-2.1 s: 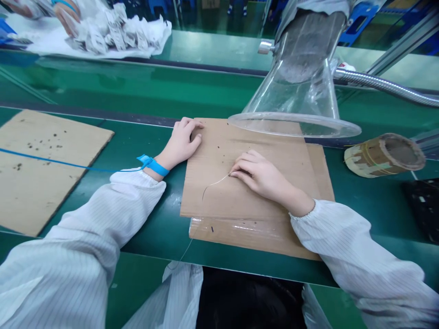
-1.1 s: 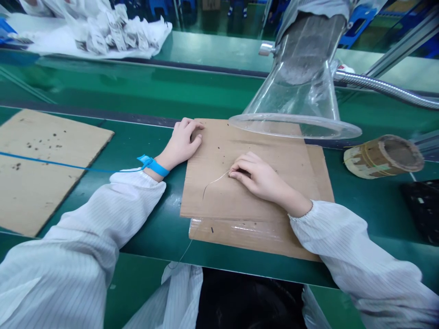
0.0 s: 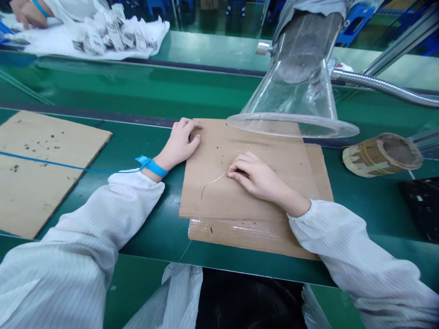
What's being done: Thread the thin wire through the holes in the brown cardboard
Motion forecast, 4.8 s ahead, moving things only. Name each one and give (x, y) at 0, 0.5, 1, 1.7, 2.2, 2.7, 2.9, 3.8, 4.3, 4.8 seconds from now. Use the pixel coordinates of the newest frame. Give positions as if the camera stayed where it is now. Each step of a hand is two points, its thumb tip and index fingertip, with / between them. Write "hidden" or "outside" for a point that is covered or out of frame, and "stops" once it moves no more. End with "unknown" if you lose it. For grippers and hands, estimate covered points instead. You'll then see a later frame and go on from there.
brown cardboard sheet: (244, 171) (244, 171) (244, 171) (244, 171) (244, 171) (244, 171) (244, 171) (261, 192) (271, 203) (271, 203)
right hand: (230, 173)/(231, 178) (230, 174)/(232, 178) (229, 172)/(230, 177) (230, 174)/(231, 179) (234, 169)/(234, 176) (235, 168)/(235, 174) (241, 171)/(241, 176) (238, 164)/(237, 168) stops

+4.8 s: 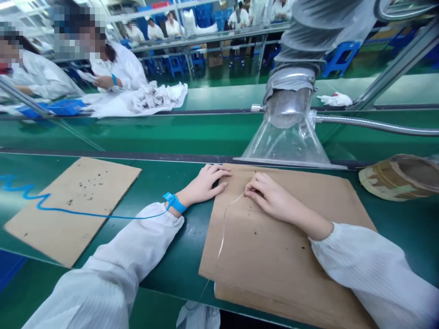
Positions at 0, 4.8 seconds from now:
left hand: (227, 183)/(233, 176) (213, 113)/(213, 117)

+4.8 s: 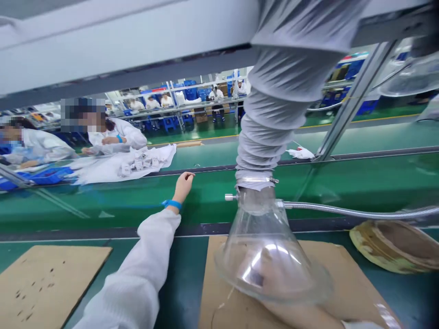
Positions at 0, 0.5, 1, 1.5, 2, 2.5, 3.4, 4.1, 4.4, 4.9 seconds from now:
thin silver wire: hidden (221, 291) outside outside outside outside outside stops
left hand: (195, 176)/(195, 178) (220, 275)/(226, 276) (230, 311)/(234, 306) (294, 295)/(290, 307) (292, 298)/(283, 305) (304, 320)/(297, 324) outside outside outside outside

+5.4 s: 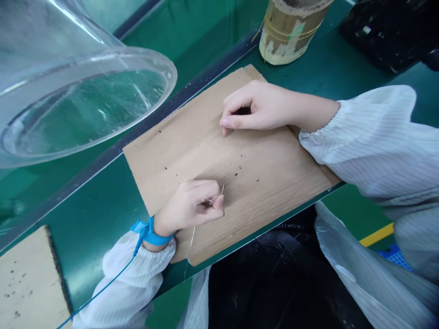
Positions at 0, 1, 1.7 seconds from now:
left hand: (221, 195)/(206, 208) (226, 197)/(213, 209) (231, 199)/(232, 199)

